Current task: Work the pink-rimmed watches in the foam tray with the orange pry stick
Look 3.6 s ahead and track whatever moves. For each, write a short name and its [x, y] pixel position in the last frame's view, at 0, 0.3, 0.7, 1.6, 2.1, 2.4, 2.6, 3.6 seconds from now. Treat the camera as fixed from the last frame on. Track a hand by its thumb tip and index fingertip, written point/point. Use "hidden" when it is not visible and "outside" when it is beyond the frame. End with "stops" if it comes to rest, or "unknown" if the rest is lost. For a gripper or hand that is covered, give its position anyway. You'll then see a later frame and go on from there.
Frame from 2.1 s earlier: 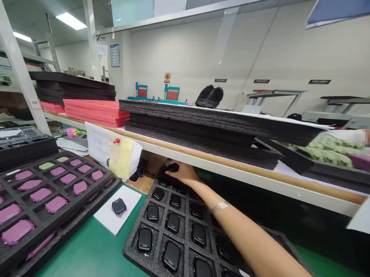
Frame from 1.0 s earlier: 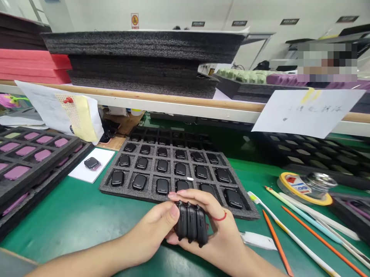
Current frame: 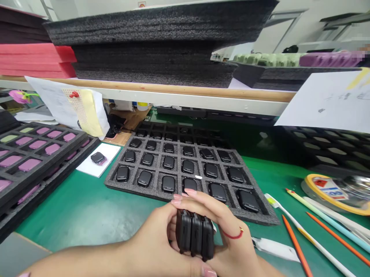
black smartwatch body: [208, 238] [204, 234] [200, 233] [209, 229] [207, 229] [206, 231] [205, 233] [204, 242]
black smartwatch body: [196, 234] [193, 230] [189, 231] [198, 226] [197, 223] [196, 226] [194, 222] [191, 240]
black smartwatch body: [184, 230] [181, 227] [178, 232] [185, 223] [185, 220] [183, 218] [182, 220] [179, 241]
left hand: outside/[205, 229] [218, 276]/[212, 233] [214, 263]/[207, 218] [225, 274]/[208, 209] [211, 245]/[205, 216] [205, 229]/[204, 214] [208, 235]/[203, 217] [200, 250]/[218, 228]
right hand: [179, 234]/[182, 202] [177, 239]/[181, 196] [219, 223]/[198, 178] [178, 245]/[188, 189] [185, 232]/[187, 184] [188, 231]/[193, 182] [187, 231]/[192, 180] [214, 199]/[186, 178]

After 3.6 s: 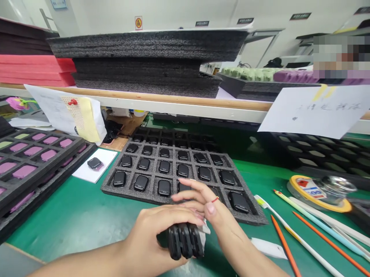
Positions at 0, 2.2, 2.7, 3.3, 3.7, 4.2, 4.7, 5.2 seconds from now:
black smartwatch body: [197, 241] [178, 232] [185, 213] [177, 195] stops
black smartwatch body: [185, 240] [167, 229] [164, 216] [169, 214] [178, 227] [178, 227] [175, 224] [178, 231]
black smartwatch body: [174, 242] [158, 220] [155, 212] [157, 220] [162, 232] [161, 232] [161, 231] [162, 235]
left hand: [194, 250]/[209, 227] [173, 206]/[182, 223] [172, 198]/[173, 206] [162, 183]/[180, 209] [171, 192]/[189, 221] [172, 192]/[193, 219] [170, 196]/[183, 219] [173, 193]/[186, 221]
right hand: [205, 199]/[181, 181] [173, 261]/[176, 202] [185, 218]/[182, 193] [175, 232]/[181, 203] [197, 207]/[199, 218] [214, 203]/[211, 203] [171, 259]/[170, 221] [180, 233]/[174, 207]

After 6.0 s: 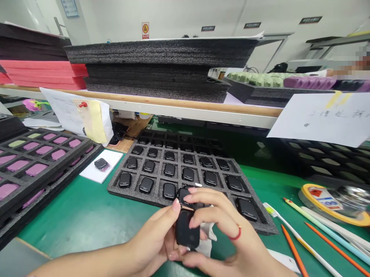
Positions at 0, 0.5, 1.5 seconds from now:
left hand: [183, 196]/[200, 226] [180, 195]/[202, 218] [184, 206]/[193, 222]
right hand: [188, 243]/[195, 222] [228, 201]/[227, 214] [186, 262]/[185, 215]

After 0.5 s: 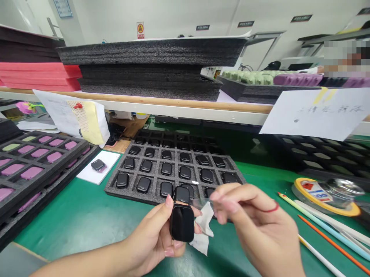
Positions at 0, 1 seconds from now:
left hand: [175, 193]/[197, 215] [179, 203]/[189, 219]
right hand: [220, 197]/[220, 210] [181, 258]/[180, 213]

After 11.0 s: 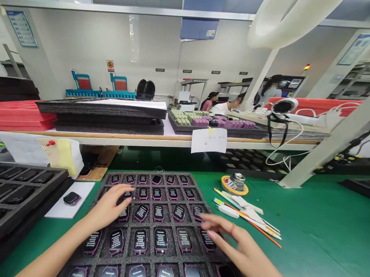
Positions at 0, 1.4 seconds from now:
left hand: [131, 196]/[134, 190] [151, 196]/[148, 183]
right hand: [209, 232]/[198, 220] [184, 189]/[185, 179]

